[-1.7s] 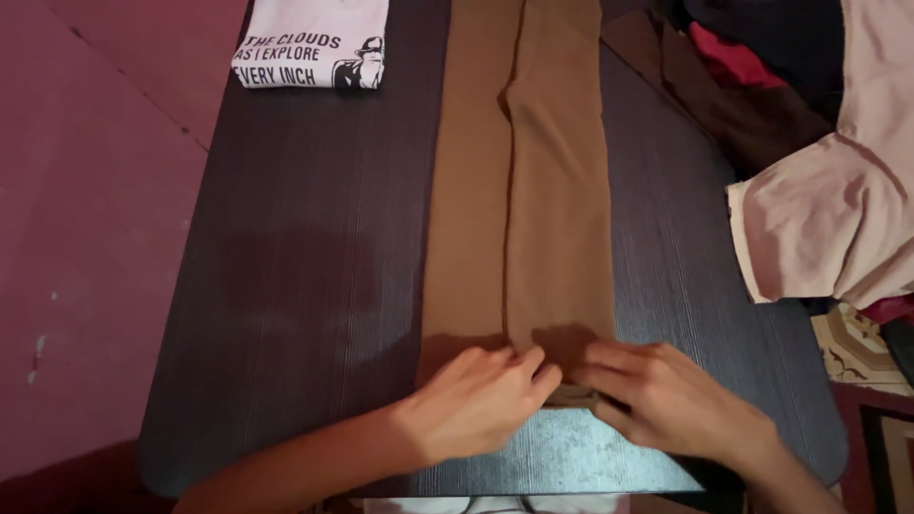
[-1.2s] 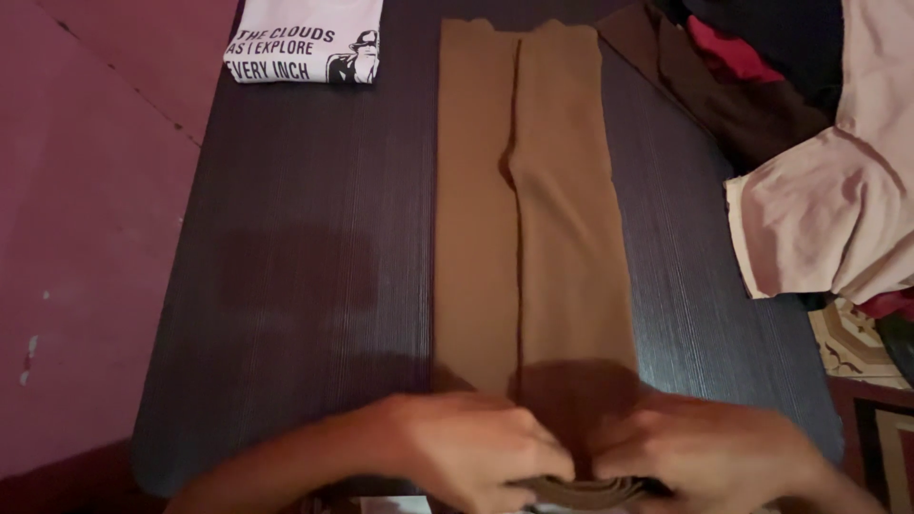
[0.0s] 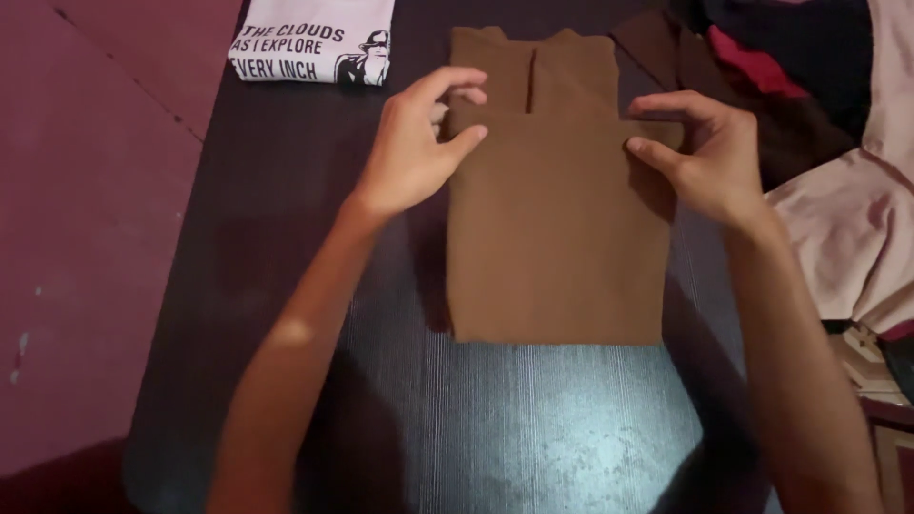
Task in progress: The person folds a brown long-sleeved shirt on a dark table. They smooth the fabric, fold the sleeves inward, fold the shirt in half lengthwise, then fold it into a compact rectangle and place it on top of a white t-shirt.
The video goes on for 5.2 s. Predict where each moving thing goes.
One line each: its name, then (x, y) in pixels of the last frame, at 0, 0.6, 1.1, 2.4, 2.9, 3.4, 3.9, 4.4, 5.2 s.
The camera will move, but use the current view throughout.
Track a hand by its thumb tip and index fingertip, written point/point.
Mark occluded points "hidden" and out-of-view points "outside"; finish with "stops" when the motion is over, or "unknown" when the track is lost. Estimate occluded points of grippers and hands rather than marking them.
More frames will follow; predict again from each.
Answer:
brown long-sleeved shirt: (551, 200) (543, 176) (533, 176) (533, 176) (540, 183) (537, 195) (533, 202) (522, 212) (519, 224)
left hand: (478, 133)/(484, 83) (480, 121)/(466, 83) (448, 175)/(432, 157) (448, 289)/(428, 271) (452, 308)/(427, 261) (448, 297)/(433, 247) (430, 305)/(443, 276) (434, 336)/(424, 299) (513, 317)/(463, 253)
right hand: (630, 140)/(636, 107) (604, 136)/(610, 108) (587, 188)/(594, 151) (616, 240)/(634, 208) (635, 306)/(657, 271) (637, 304)/(636, 283) (643, 310)/(634, 278) (622, 323)/(628, 280) (536, 316)/(577, 246)

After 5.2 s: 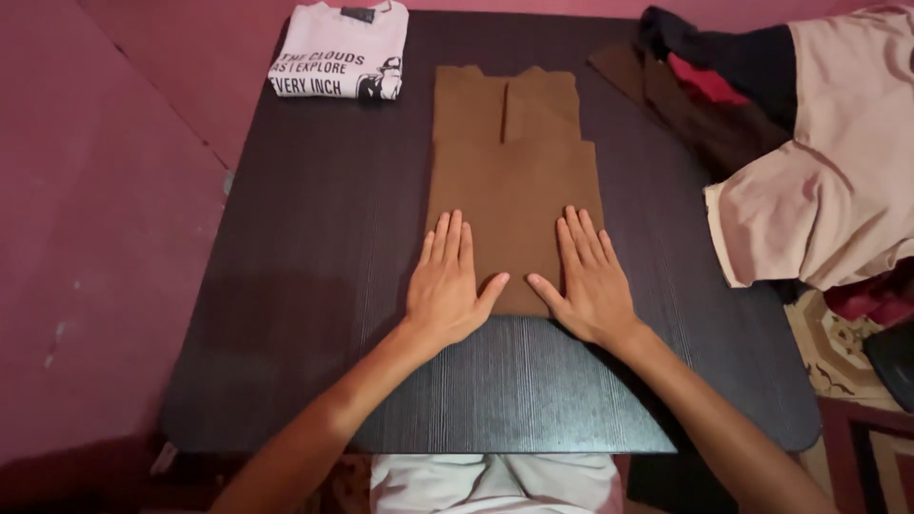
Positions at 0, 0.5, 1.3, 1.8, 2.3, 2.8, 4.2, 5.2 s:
brown long-sleeved shirt: (511, 197) (511, 197) (510, 255) (508, 254) (510, 268) (511, 287) (519, 232) (516, 249)
left hand: (507, 276)/(464, 225) (504, 296)/(457, 240) (509, 406)/(497, 312) (511, 375)/(501, 353) (461, 389)/(478, 371) (464, 394)/(486, 354) (470, 170)/(445, 131) (513, 295)/(488, 238)
right hand: (527, 277)/(559, 219) (525, 294)/(557, 234) (525, 359)/(548, 290) (516, 405)/(528, 327) (592, 393)/(542, 347) (654, 422)/(614, 384) (573, 180)/(599, 147) (519, 305)/(554, 244)

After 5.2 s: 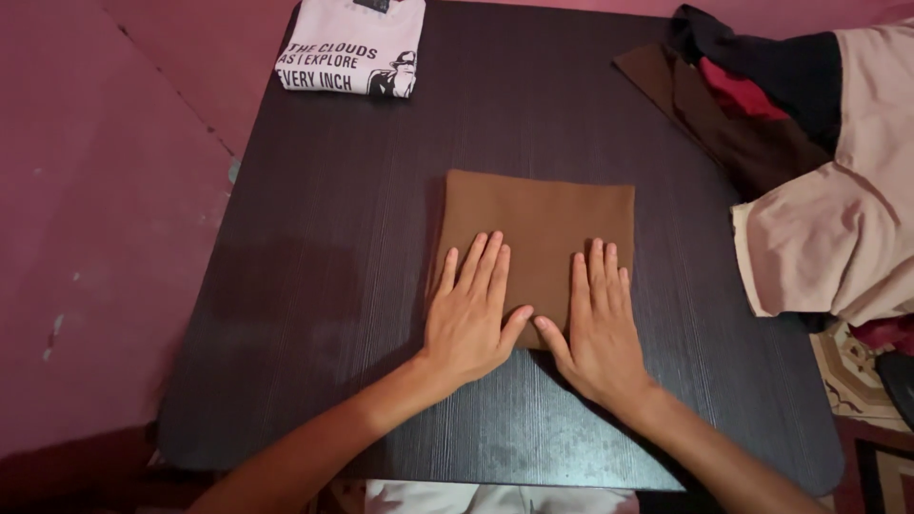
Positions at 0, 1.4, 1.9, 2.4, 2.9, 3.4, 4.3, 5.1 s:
brown long-sleeved shirt: (536, 260) (534, 249) (528, 215) (527, 200) (525, 202) (531, 199) (565, 177) (608, 288)
left hand: (530, 310)/(506, 247) (530, 228)/(495, 183) (518, 191)/(471, 151) (512, 173)/(469, 135) (498, 183)/(470, 138) (492, 183)/(467, 139) (495, 199)/(510, 165) (500, 239)/(519, 172)
right hand: (536, 320)/(577, 256) (538, 227)/(586, 195) (562, 190)/(597, 167) (560, 175)/(593, 153) (573, 189)/(583, 167) (492, 271)/(473, 222) (621, 178)/(619, 161) (701, 245)/(679, 195)

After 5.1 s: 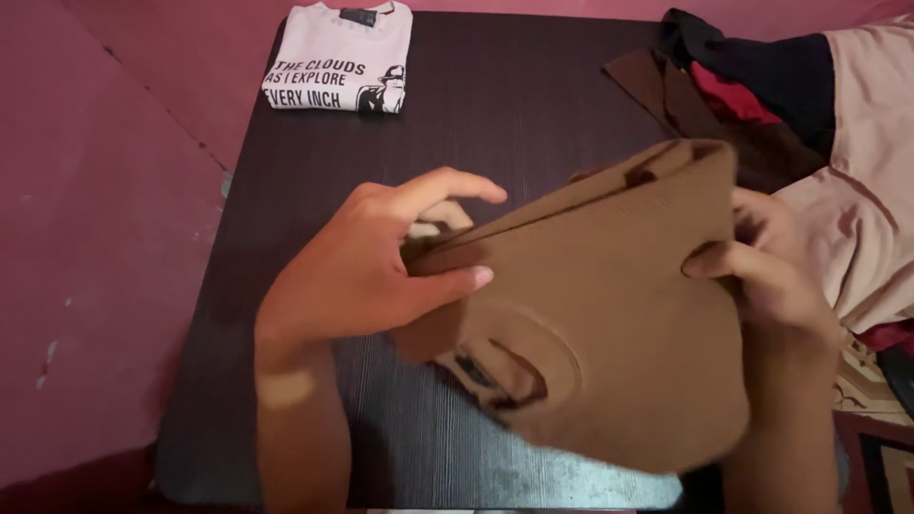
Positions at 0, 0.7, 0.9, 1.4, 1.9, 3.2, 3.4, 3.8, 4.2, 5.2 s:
brown long-sleeved shirt: (600, 314) (548, 270) (545, 268) (536, 274) (534, 274) (527, 227) (528, 228) (528, 228) (528, 228) (436, 239)
left hand: (487, 274)/(504, 205) (473, 181)/(455, 178) (457, 161)/(457, 173) (465, 174)/(448, 176) (435, 161)/(437, 166) (523, 222)/(486, 188) (522, 225)/(484, 187) (520, 222)/(480, 184) (517, 226)/(475, 186) (411, 225)/(332, 189)
right hand: (693, 266)/(670, 215) (583, 213)/(585, 195) (594, 204)/(600, 187) (561, 230)/(552, 221) (536, 186)/(529, 181) (541, 200)/(562, 179) (540, 206)/(565, 180) (555, 215)/(567, 181) (580, 215)/(581, 192) (487, 225)/(511, 186)

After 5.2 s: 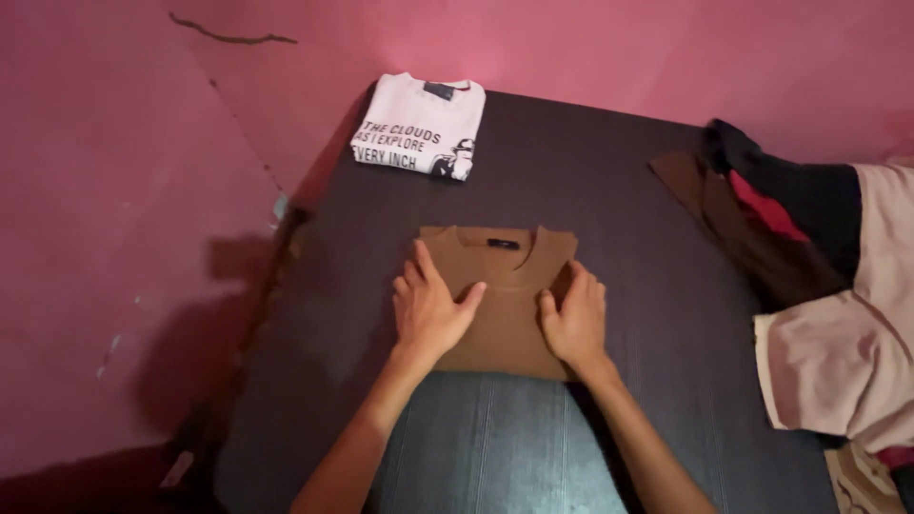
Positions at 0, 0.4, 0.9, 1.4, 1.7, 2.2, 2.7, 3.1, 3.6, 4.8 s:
brown long-sleeved shirt: (500, 303) (438, 318) (439, 301) (430, 207) (424, 151) (411, 86) (416, 88) (418, 102) (419, 103) (422, 114)
left hand: (481, 288)/(414, 243) (392, 286)/(337, 253) (374, 285)/(344, 226) (364, 203)/(343, 186) (366, 143)/(338, 110) (352, 67)/(326, 30) (365, 64)/(338, 32) (370, 70)/(348, 42) (371, 63)/(372, 53) (414, 122)/(406, 101)
right hand: (546, 296)/(573, 263) (497, 301)/(514, 260) (497, 280)/(524, 240) (501, 214)/(511, 183) (491, 150)/(501, 113) (491, 80)/(497, 61) (479, 69)/(482, 57) (476, 84)/(488, 66) (483, 98)/(490, 84) (448, 173)/(468, 134)

